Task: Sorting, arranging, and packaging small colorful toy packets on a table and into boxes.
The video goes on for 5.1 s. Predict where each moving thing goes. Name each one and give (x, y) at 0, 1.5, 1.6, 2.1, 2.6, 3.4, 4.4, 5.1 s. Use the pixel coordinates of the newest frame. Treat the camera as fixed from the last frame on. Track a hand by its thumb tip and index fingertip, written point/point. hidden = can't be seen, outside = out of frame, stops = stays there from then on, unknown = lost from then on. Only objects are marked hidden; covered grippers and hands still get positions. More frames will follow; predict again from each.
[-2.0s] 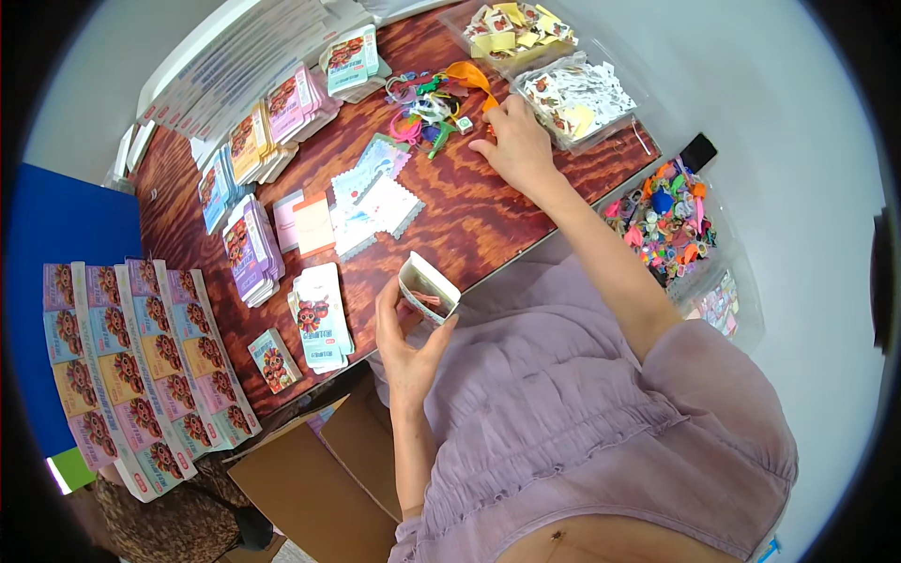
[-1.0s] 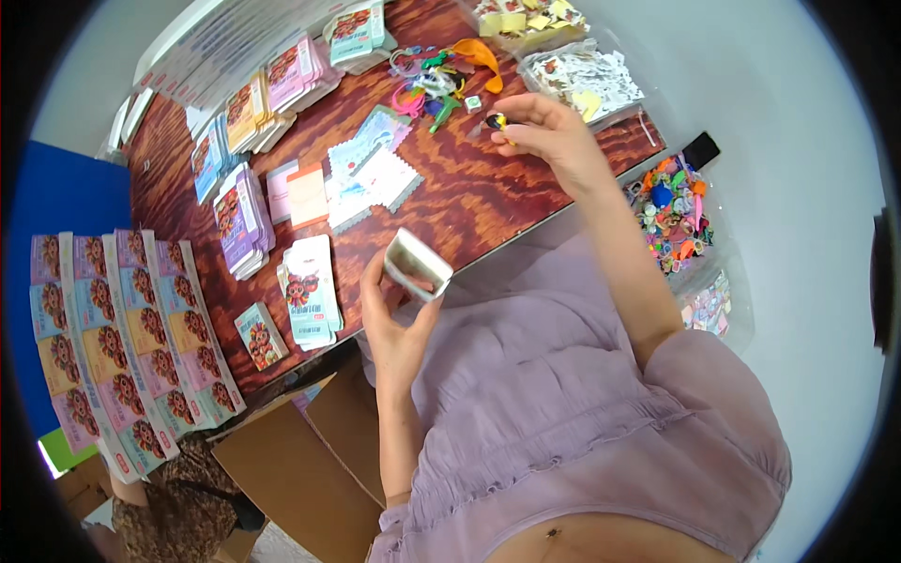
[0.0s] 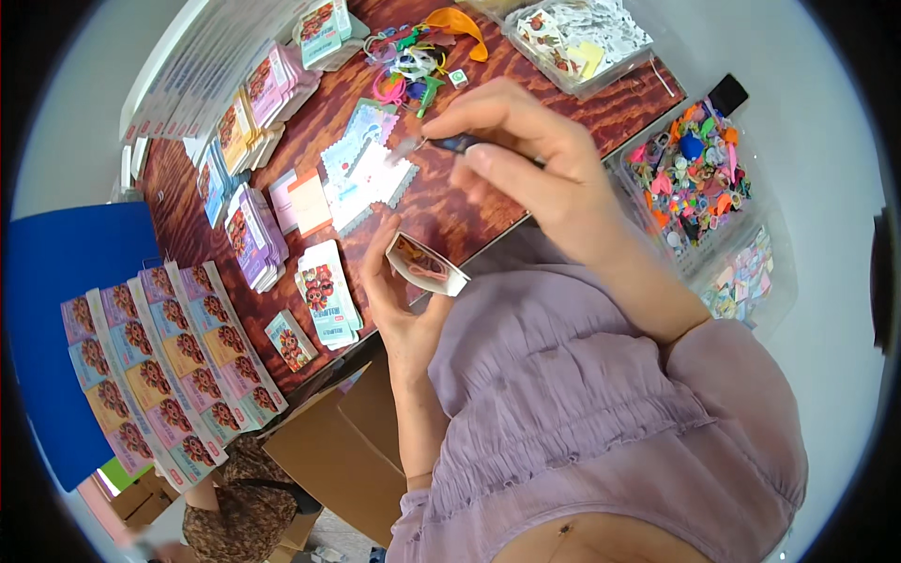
teal cartoon carton: (425, 266) (386, 141) (390, 142) (372, 185) (412, 263) (428, 249) (459, 250) (455, 246)
black skateboard keychain: (462, 144) (474, 126) stops
small red and yellow toy figure: (411, 253) (422, 128) (509, 153) stops
pink elastic band: hidden hidden hidden (480, 111) (468, 111) (429, 217) hidden hidden
left hand: (455, 276)/(387, 226) (351, 164)/(361, 121) (348, 166)/(359, 127) (391, 209)/(353, 160) (433, 270)/(370, 226) (457, 266)/(401, 228) (485, 267)/(430, 216) (477, 268)/(428, 218)
right hand: (471, 161)/(435, 138) (399, 159)/(385, 153) (399, 160)/(383, 155) (423, 177)/(411, 157) (481, 101)/(482, 89) (426, 225)/(425, 208) (613, 51)/(608, 45) (602, 11)/(591, 9)

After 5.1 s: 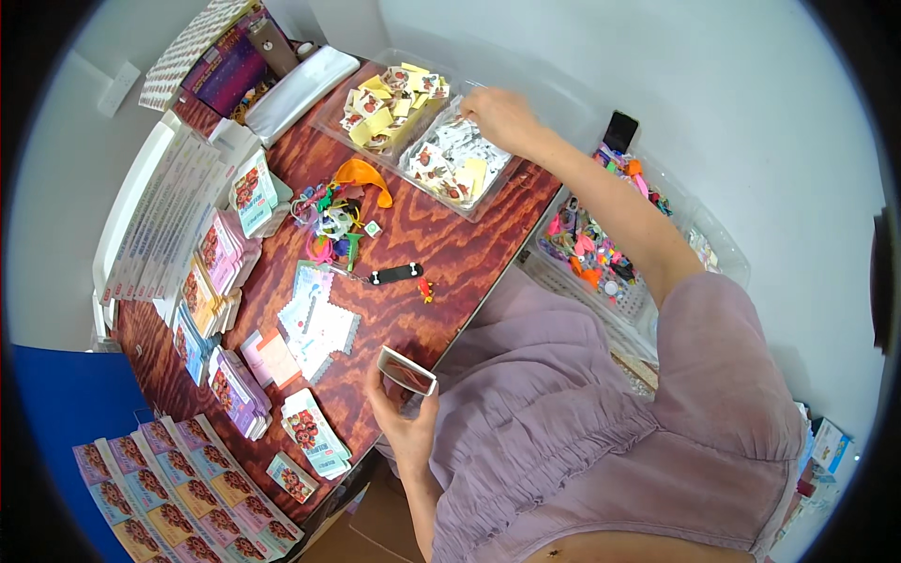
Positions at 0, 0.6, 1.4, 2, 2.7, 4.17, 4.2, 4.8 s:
teal cartoon carton: (407, 374) (402, 370) (403, 368) (403, 353) (387, 384) (440, 411) (439, 413) (426, 418)
small yellow and white stickers: hidden (460, 104) (438, 194) (415, 304) (386, 351) hidden hidden hidden
left hand: (431, 387)/(378, 357) (430, 385)/(375, 357) (430, 383)/(377, 355) (428, 364)/(375, 344) (422, 373)/(365, 357) (442, 401)/(393, 374) (443, 402)/(395, 375) (438, 406)/(386, 374)
right hand: (478, 116)/(468, 118) (461, 113)/(469, 109) (448, 120)/(448, 119) (414, 302)/(423, 301) (397, 363)/(377, 348) (429, 362)/(431, 358) (428, 360)/(431, 356) (442, 365)/(429, 352)

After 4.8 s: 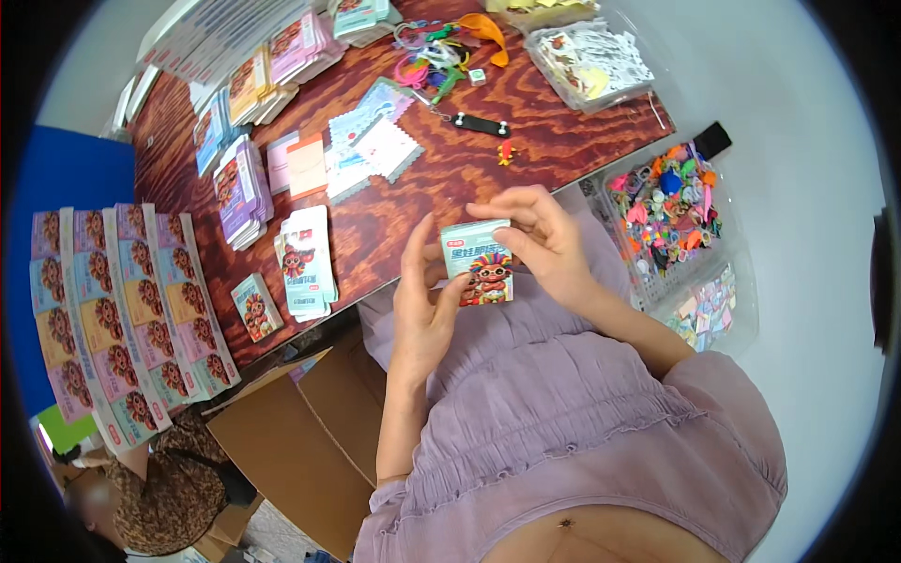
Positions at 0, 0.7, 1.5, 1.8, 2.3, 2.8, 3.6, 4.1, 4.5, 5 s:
teal cartoon carton: (479, 263) (481, 273) (479, 276) (480, 280) (262, 306) (255, 305) (252, 314) stops
teal cartoon carton: (307, 262) (307, 262) (307, 262) (307, 262) (307, 262) (308, 262) (396, 314) (424, 285) (433, 271) (453, 283)
left hand: (465, 278)/(427, 218) (467, 284)/(437, 224) (468, 289)/(444, 232) (463, 291)/(448, 237) (296, 300)/(225, 310) (298, 298)/(244, 292) (421, 347)/(412, 278) (392, 294)/(421, 256) (416, 284)/(379, 249) (440, 284)/(397, 245)
right hand: (499, 229)/(490, 211) (504, 240)/(498, 237) (500, 257)/(493, 242) (494, 259)/(488, 246) (333, 262)/(321, 235) (323, 248)/(312, 231) (401, 300)/(398, 291) (431, 244)/(419, 239) (444, 234)/(437, 222) (448, 246)/(446, 241)

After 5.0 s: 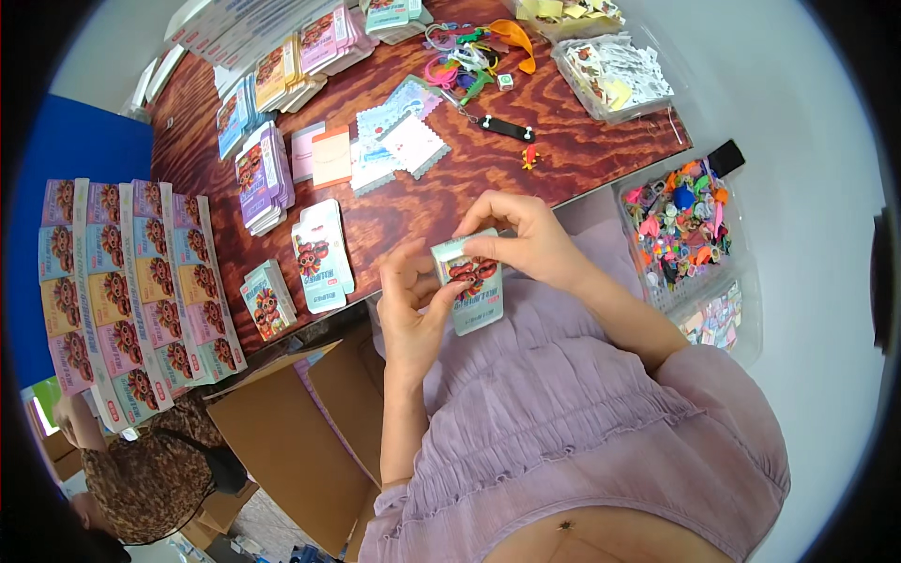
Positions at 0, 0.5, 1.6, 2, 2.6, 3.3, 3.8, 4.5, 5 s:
teal cartoon carton: (472, 281) (474, 289) (379, 251) (424, 252) (430, 245) (429, 234) (429, 231) (427, 235) (433, 228)
black skateboard keychain: (507, 128) (507, 128) (507, 128) (507, 128) (507, 128) (504, 129) (529, 82) (549, 76) (569, 69)
orange balloon: (512, 37) (512, 37) (512, 37) (512, 37) (512, 37) (512, 37) (512, 37) (508, 34) (536, 84)
white scalloped cartoon card: (414, 145) (414, 145) (423, 131) (460, 223) hidden hidden hidden hidden hidden
left hand: (458, 282)/(419, 241) (463, 288)/(442, 247) (400, 272)/(344, 234) (422, 281)/(388, 224) (434, 276)/(400, 219) (450, 266)/(407, 218) (446, 259)/(402, 212) (448, 265)/(404, 215) (450, 265)/(407, 219)
right hand: (470, 244)/(468, 240) (495, 266)/(480, 256) (446, 140)/(445, 137) (463, 198)/(463, 189) (443, 236)/(430, 180) (516, 144)/(535, 131) (530, 90)/(527, 83) (524, 63)/(524, 64) (559, 72)/(557, 65)

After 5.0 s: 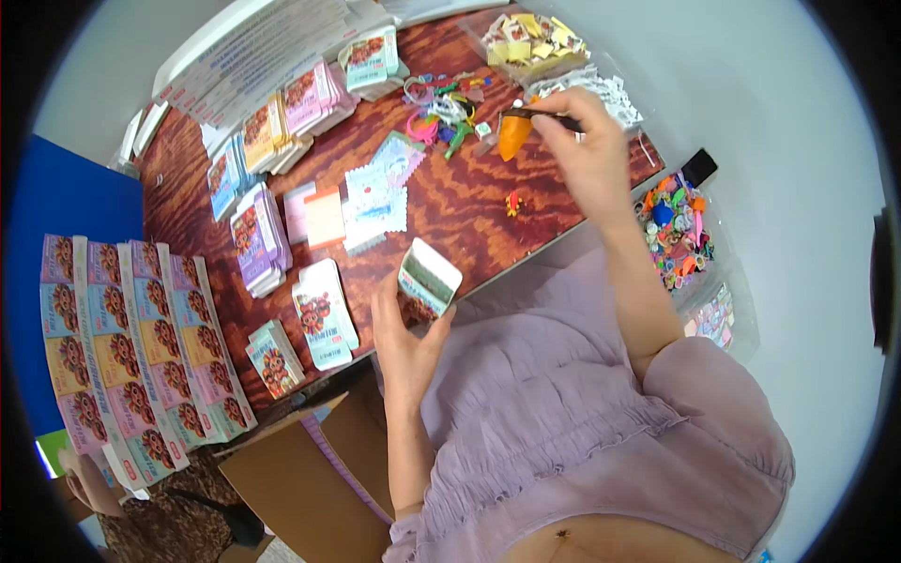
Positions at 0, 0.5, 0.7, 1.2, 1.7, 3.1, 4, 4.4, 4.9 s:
teal cartoon carton: (428, 280) (429, 294) (423, 291) (430, 289) (423, 288) (489, 291) (476, 254) (474, 249) (523, 183)
black skateboard keychain: (542, 117) (474, 235) (483, 226) hidden hidden hidden hidden hidden hidden
orange balloon: (512, 134) (454, 276) (453, 259) hidden hidden (492, 266) (487, 252) (484, 248) (522, 168)
small cartoon stickers: hidden hidden hidden hidden hidden hidden (544, 93) (576, 90) (570, 110)
left hand: (447, 314)/(402, 274) (455, 317)/(409, 280) (447, 312)/(400, 277) (440, 312)/(398, 268) (442, 307)/(396, 265) (480, 313)/(430, 265) (501, 288)/(454, 236) (497, 282)/(451, 230) (547, 235)/(516, 167)
right hand: (533, 121)/(531, 114) (472, 241)/(457, 229) (485, 232)/(470, 220) (453, 281)/(444, 268) (439, 281)/(423, 261) (509, 263)/(505, 261) (542, 93)/(555, 98) (587, 81)/(575, 69) (582, 103)/(579, 100)

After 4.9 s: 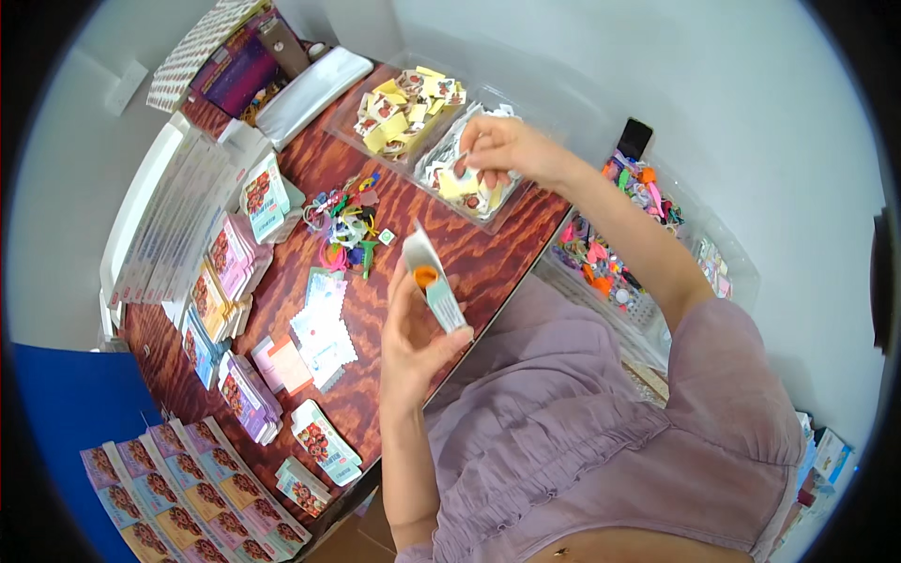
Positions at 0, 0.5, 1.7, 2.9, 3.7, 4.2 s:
teal cartoon carton: (434, 286) (467, 247) (424, 271) (411, 368) (405, 378) (407, 382)
orange balloon: (424, 276) (461, 232) (415, 259) hidden hidden hidden
small cartoon stickers: (459, 175) (521, 158) hidden (413, 355) (391, 392) (390, 411)
left hand: (471, 332)/(424, 267) (488, 297)/(462, 232) (459, 310)/(412, 257) (430, 388)/(377, 364) (430, 384)/(369, 374) (435, 386)/(368, 384)
right hand: (467, 161)/(464, 157) (524, 149)/(518, 145) (474, 128)/(471, 129) (426, 348)/(425, 339) (416, 393)/(384, 375) (434, 420)/(407, 406)

